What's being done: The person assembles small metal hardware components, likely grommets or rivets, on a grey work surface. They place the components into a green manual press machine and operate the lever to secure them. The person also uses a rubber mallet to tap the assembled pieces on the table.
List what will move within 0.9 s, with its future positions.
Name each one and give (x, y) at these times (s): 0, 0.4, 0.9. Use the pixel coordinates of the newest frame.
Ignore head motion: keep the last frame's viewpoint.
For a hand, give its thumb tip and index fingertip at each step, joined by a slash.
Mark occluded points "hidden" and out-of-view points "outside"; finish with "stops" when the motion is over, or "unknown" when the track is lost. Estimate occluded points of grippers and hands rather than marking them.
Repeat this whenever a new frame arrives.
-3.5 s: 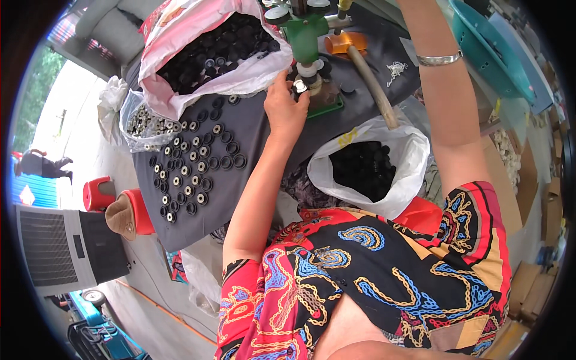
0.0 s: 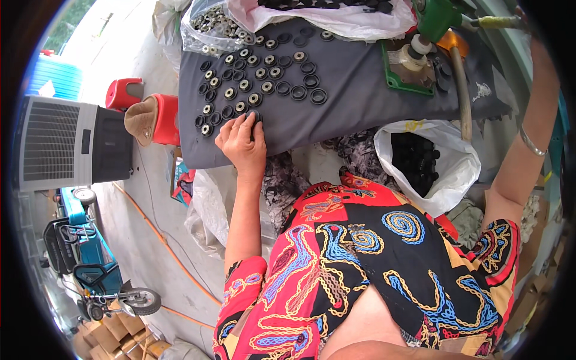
black wheel with metal bearing: (255, 117) (265, 115) (269, 112)
left hand: (257, 124)/(253, 115) (274, 126)/(269, 117) (274, 116)/(269, 107)

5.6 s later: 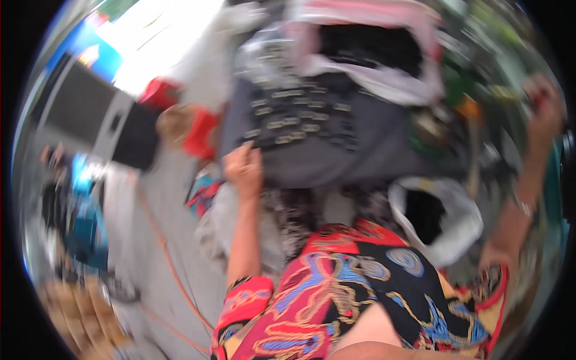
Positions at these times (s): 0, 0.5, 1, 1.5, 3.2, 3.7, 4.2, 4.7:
press lever with red grip: (506, 94) (502, 89) (508, 102) (495, 131) hidden hidden (508, 95) (499, 97)
black wheel with metal bearing: (249, 146) (422, 123) (425, 118) hidden hidden hidden hidden hidden
black plastic wheel ring: hidden (274, 143) (274, 143) (274, 143) (270, 160) (284, 139) (284, 141) (425, 122)
left hand: (256, 151)/(250, 144) (423, 130)/(419, 103) (431, 125)/(425, 96) (381, 134)/(387, 119) (272, 164)/(270, 154) (286, 145)/(284, 134) (284, 145)/(282, 135) (423, 129)/(419, 101)

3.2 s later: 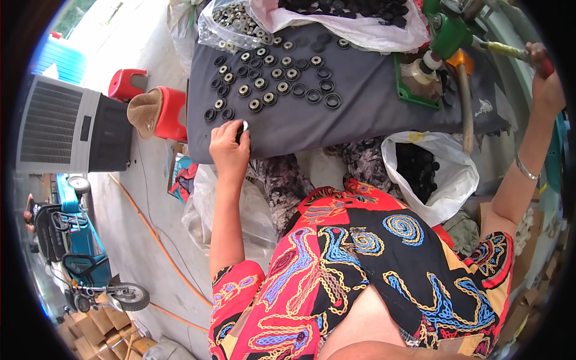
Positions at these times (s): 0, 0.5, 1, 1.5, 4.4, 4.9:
black plastic wheel ring: (242, 129) (254, 103) (255, 106) (412, 70) hidden hidden
left hand: (245, 134)/(241, 122) (257, 110)/(253, 98) (255, 110)/(251, 99) (410, 78)/(403, 49) (268, 107)/(266, 95) (281, 103)/(276, 91)

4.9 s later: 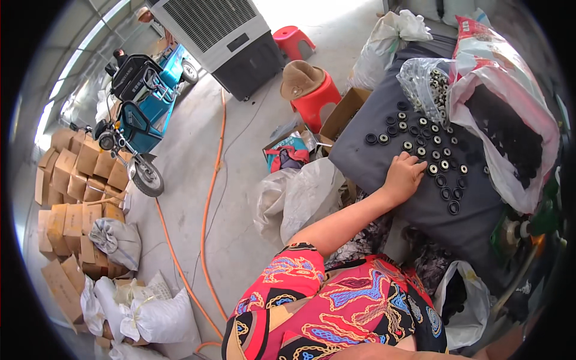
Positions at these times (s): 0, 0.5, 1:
black wheel with metal bearing: (421, 163) (468, 193) (505, 223)
left hand: (420, 175)/(425, 165) (412, 171)/(417, 165) (499, 227)/(511, 206)

